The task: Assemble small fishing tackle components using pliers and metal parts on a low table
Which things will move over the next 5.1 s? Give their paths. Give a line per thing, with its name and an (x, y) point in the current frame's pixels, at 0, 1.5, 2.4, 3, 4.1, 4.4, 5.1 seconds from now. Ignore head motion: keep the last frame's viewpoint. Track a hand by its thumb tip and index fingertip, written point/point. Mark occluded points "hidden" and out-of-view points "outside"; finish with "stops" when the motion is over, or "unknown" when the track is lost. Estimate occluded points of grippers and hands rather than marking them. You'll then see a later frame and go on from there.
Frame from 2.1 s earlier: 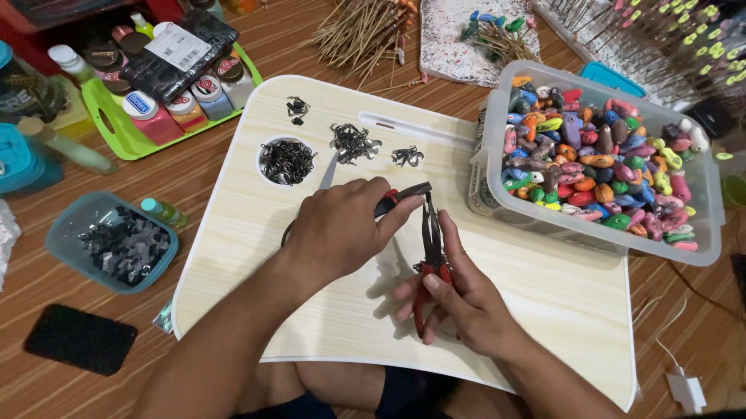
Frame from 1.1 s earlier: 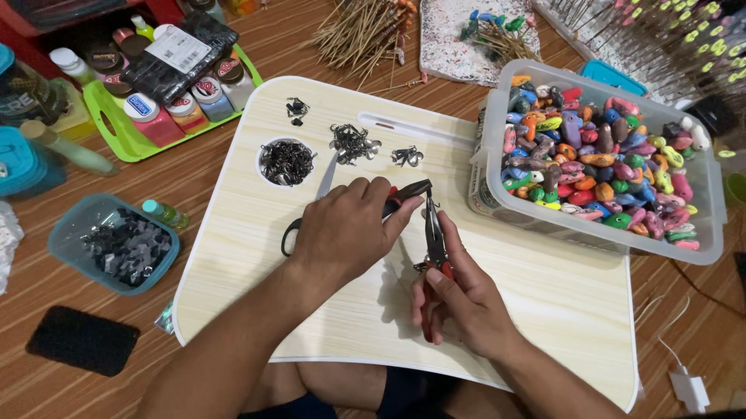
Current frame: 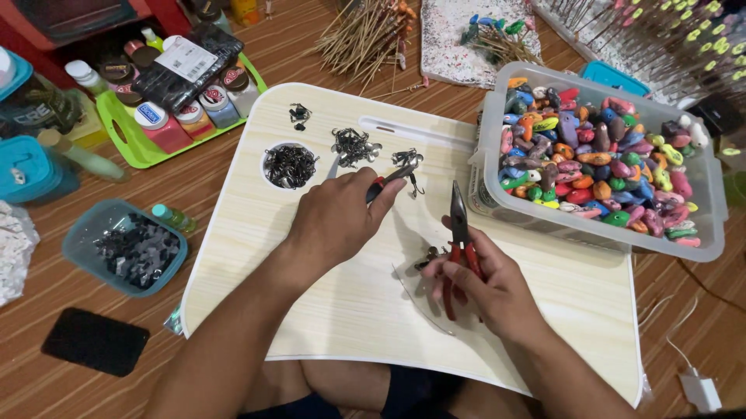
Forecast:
red-handled needle-nose pliers: (462, 246) (453, 224) stops
small red-and-black pliers: (379, 187) (344, 168) (349, 175) (386, 198) (380, 241) stops
black-handled scissors: (331, 173) (331, 173) (345, 243) (500, 226) (516, 224) (533, 328) (501, 366)
swivel with hook and spinner blade: (415, 186) (401, 180) (401, 180) (401, 180) (423, 197) (430, 203) (435, 214)
left hand: (396, 185)/(369, 197) (348, 179)/(337, 176) (356, 211)/(346, 198) (395, 208)/(384, 202) (402, 187)/(401, 181) (430, 197)/(431, 195) (424, 217)/(432, 215)
right hand: (451, 266)/(448, 218) (466, 251)/(469, 219) (458, 253)/(462, 226) (485, 241)/(482, 224) (477, 238)/(474, 223) (497, 298)/(499, 275) (504, 375)/(495, 364)

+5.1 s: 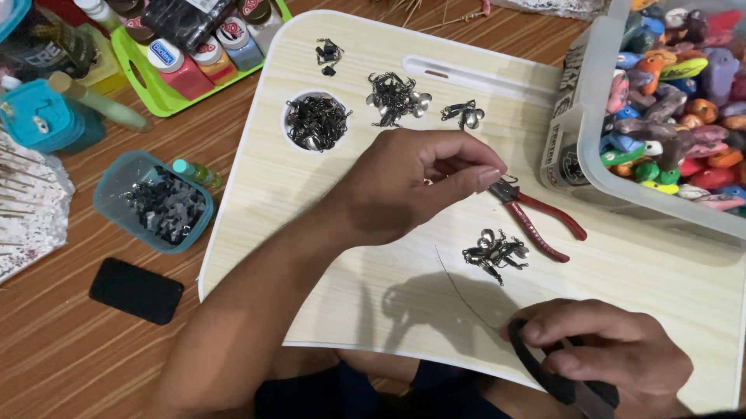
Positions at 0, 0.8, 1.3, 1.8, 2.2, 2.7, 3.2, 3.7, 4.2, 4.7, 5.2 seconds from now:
black-handled scissors: (583, 393) (564, 343) (547, 330) (504, 316) (577, 237) (549, 188) (552, 197) (552, 206) (542, 195) (537, 192) (545, 190)
swivel with hook and spinner blade: (505, 179) (492, 229) (488, 233) (475, 226) (480, 194) (459, 161) (459, 160) (462, 139) (458, 134) (454, 140) (460, 135)
left hand: (489, 183)/(499, 179) (474, 218)/(488, 214) (465, 217)/(484, 212) (457, 214)/(475, 206) (476, 185)/(484, 179) (446, 156)/(459, 146) (456, 153)/(465, 141) (462, 122)/(469, 118) (458, 117)/(477, 106) (457, 118)/(477, 106) (460, 125)/(471, 114)
right hand: (564, 377)/(554, 363) (549, 343)/(555, 343) (537, 340)/(537, 343) (484, 306)/(497, 306) (540, 262)/(540, 247) (549, 217)/(548, 194) (547, 225)/(557, 196) (546, 227)/(559, 196) (544, 226)/(558, 191) (541, 220)/(555, 185) (544, 220)/(558, 185)

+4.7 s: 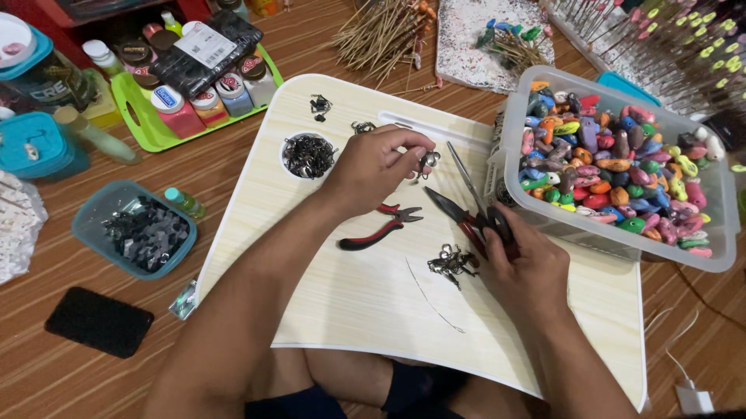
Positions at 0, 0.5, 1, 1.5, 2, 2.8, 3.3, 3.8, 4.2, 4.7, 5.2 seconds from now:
small red-and-black pliers: (385, 222) (385, 222) (395, 221) (384, 171) (416, 195) (410, 213) (424, 213) (466, 225) (471, 235) (470, 232) (472, 212)
black-handled scissors: (479, 203) (485, 200) (476, 213) (442, 216) (433, 218) stops
swivel with hook and spinner blade: hidden hidden hidden hidden hidden hidden (461, 271) (489, 261) (491, 257) (479, 257) (483, 244)
left hand: (419, 151)/(433, 144) (421, 160)/(429, 152) (382, 245)/(379, 200) (381, 185)/(369, 185) (411, 210)/(399, 202) (394, 227)/(396, 203) (412, 226)/(407, 205) (466, 254)/(471, 233) (478, 263)/(483, 245) (479, 251)/(482, 236) (479, 230)/(483, 224)
right hand: (487, 233)/(494, 204) (489, 232)/(496, 203) (488, 236)/(484, 213) (474, 243)/(464, 209) (467, 232)/(454, 208) (481, 277)/(477, 264) (462, 289)/(466, 277) (500, 261)/(502, 258) (504, 259)/(504, 251) (481, 264)/(488, 240) (492, 253)/(491, 238)

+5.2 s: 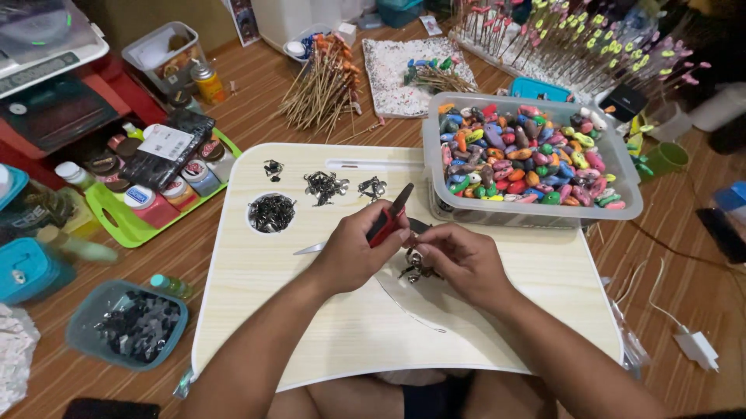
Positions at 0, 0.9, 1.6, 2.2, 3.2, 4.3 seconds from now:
red-handled needle-nose pliers: (421, 228) (421, 228) (421, 228) (421, 228) (423, 236) (431, 239)
small red-and-black pliers: (386, 221) (383, 227) (374, 216) (387, 235) (364, 229) (337, 225)
swivel with hook and spinner blade: (413, 247) (411, 229) (406, 239) (421, 240) (399, 234) (373, 224)
left hand: (403, 236)/(405, 230) (405, 245)/(402, 231) (395, 233)/(393, 222) (390, 244)/(402, 236) (374, 231)/(360, 232) (354, 228)/(333, 229)
right hand: (424, 253)/(421, 241) (421, 233)/(427, 219) (410, 245)/(416, 247) (431, 236)/(435, 244) (448, 255)/(443, 235) (432, 251)/(412, 234)

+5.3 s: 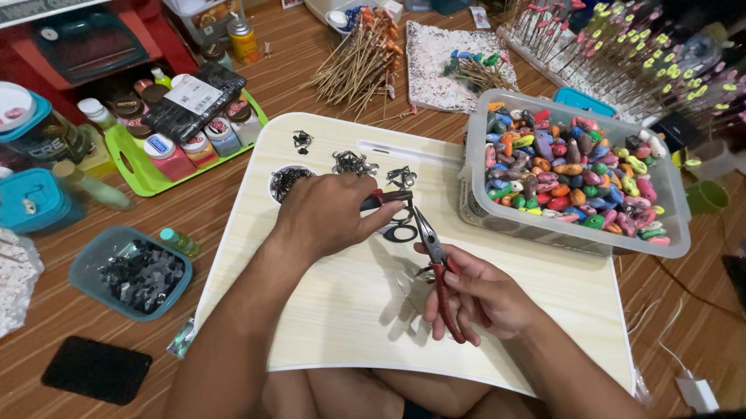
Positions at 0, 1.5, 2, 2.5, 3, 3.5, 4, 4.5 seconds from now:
red-handled needle-nose pliers: (441, 267) (472, 258) (469, 261) (474, 258) (474, 257) (477, 253) (456, 277) (452, 275)
small red-and-black pliers: (373, 200) (385, 230) (390, 228) (395, 227) (399, 229) (392, 216) (384, 204) (387, 204)
swivel with hook and spinner blade: (411, 208) (419, 248) (421, 248) (429, 243) (433, 243) (428, 228) (419, 210) (421, 213)
left hand: (396, 205)/(361, 198) (405, 242)/(379, 233) (411, 239)/(387, 229) (419, 236)/(393, 235) (424, 234)/(394, 236) (417, 222)/(387, 224) (408, 208)/(377, 206) (410, 208)/(380, 208)
right hand: (450, 273)/(419, 248) (483, 271)/(468, 249) (479, 276)/(471, 263) (477, 274)/(469, 257) (473, 270)/(470, 256) (479, 266)/(462, 241) (463, 279)/(444, 229) (458, 279)/(434, 231)

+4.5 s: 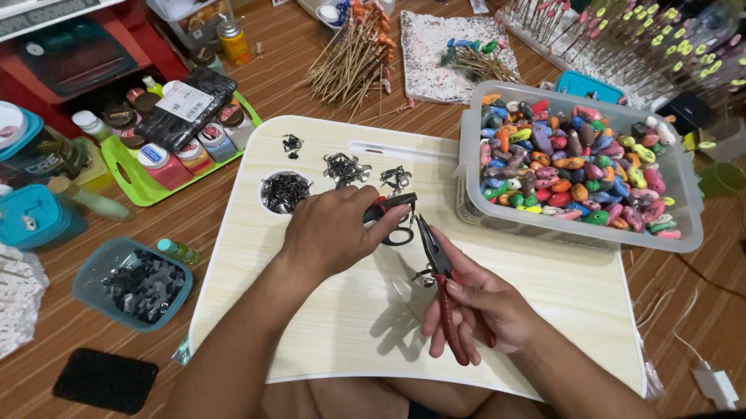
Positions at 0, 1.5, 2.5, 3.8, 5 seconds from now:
red-handled needle-nose pliers: (444, 279) (461, 280) (450, 283) (501, 237) (491, 222)
small red-and-black pliers: (377, 207) (377, 207) (379, 214) (407, 228) (361, 231)
swivel with hook and spinner blade: (413, 214) (415, 214) (416, 218) (453, 229) (458, 260)
left hand: (400, 210)/(370, 210) (400, 211)/(374, 216) (403, 216)/(379, 217) (428, 226)/(408, 248) (456, 264)/(451, 258)
right hand: (452, 282)/(428, 232) (462, 309)/(434, 236) (447, 310)/(423, 239) (465, 225)/(459, 229) (472, 231)/(467, 244)

